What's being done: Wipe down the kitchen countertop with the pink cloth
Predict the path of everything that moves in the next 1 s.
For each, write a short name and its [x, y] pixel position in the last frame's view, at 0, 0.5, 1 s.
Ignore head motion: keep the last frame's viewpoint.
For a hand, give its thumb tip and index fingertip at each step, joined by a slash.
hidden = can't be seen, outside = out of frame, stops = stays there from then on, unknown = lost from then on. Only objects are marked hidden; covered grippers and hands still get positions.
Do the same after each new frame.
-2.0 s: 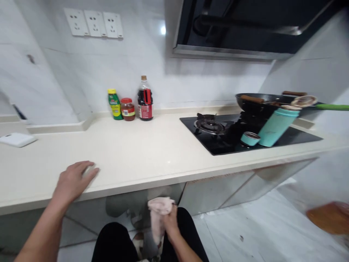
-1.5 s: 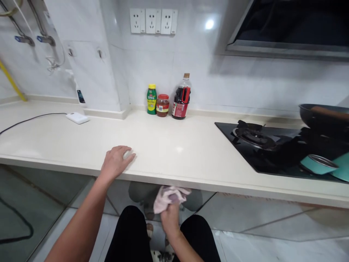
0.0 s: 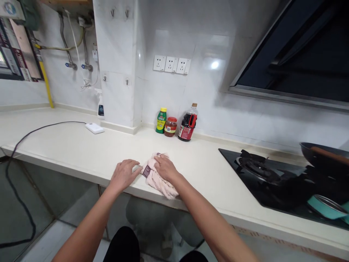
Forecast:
pink cloth: [160, 178] [161, 174] [168, 160]
left hand: [141, 168]/[140, 166] [178, 182]/[170, 168] [176, 162]/[174, 152]
right hand: [154, 165]/[152, 159] [220, 184]/[216, 179] [256, 198]/[250, 191]

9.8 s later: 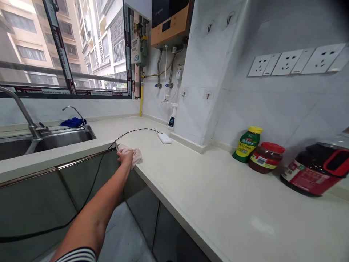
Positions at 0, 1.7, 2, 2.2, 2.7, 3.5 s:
pink cloth: [130, 154] [146, 164] [198, 227] outside [225, 242] [239, 260]
left hand: [130, 150]/[125, 151] [150, 162]/[148, 157] [198, 234]/[196, 209] outside [180, 182]/[181, 176] [179, 173]/[175, 170]

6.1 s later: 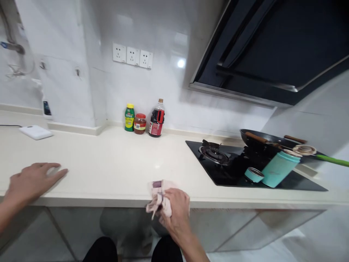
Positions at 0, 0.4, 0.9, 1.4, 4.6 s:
pink cloth: [162, 198] [197, 179] [191, 172] [130, 182] [100, 169]
left hand: [65, 169]/[58, 166] [63, 169]/[58, 168] [63, 170]/[58, 169] [62, 170]/[58, 169] [65, 172]/[69, 171]
right hand: [163, 207]/[162, 199] [198, 167]/[204, 159] [184, 167]/[184, 162] [128, 188]/[121, 181] [95, 175]/[98, 168]

